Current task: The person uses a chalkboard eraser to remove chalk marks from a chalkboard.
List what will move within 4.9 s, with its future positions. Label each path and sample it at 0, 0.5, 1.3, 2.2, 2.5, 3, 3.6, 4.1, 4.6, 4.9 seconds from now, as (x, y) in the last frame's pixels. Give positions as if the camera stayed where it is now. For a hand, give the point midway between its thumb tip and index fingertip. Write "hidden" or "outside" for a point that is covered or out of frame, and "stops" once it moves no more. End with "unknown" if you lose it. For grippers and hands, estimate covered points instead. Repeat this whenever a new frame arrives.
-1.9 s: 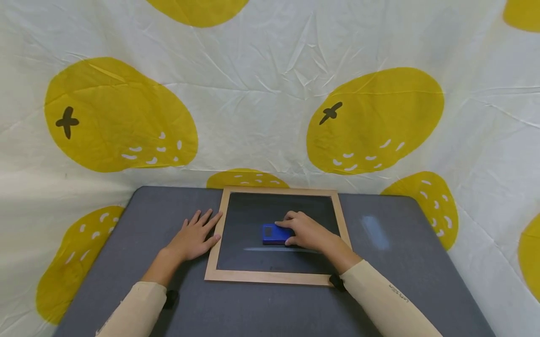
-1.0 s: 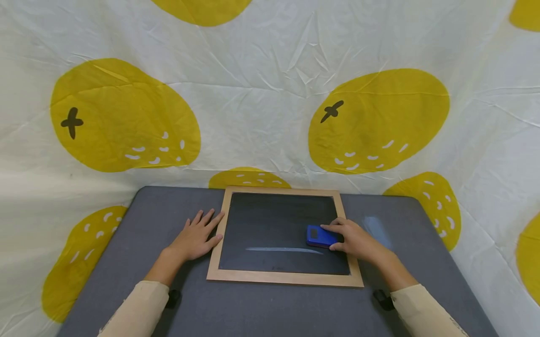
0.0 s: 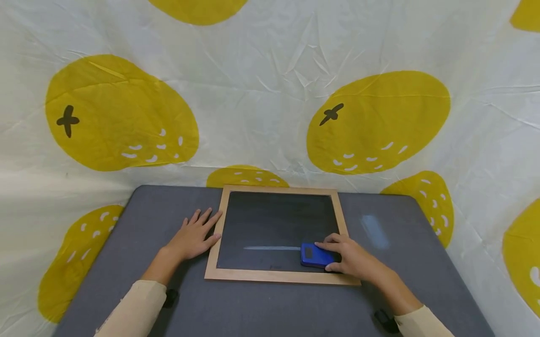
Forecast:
blue chalkboard eraser: (316, 255) (311, 254) (274, 252) (233, 249) (232, 254) (234, 259) (271, 256) (311, 258) (319, 256) (317, 255)
right hand: (325, 258) (318, 256) (280, 253) (239, 251) (238, 256) (241, 262) (279, 258) (319, 259) (328, 258) (324, 257)

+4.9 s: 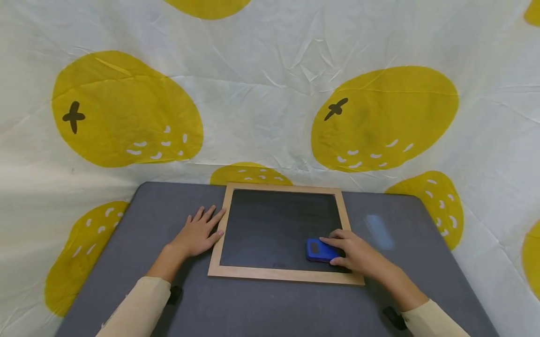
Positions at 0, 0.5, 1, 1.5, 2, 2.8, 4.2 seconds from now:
blue chalkboard eraser: (322, 250) (299, 247) (264, 244) (238, 235) (236, 240) (242, 256) (321, 229)
right hand: (330, 252) (306, 248) (271, 245) (244, 236) (241, 242) (249, 258) (330, 233)

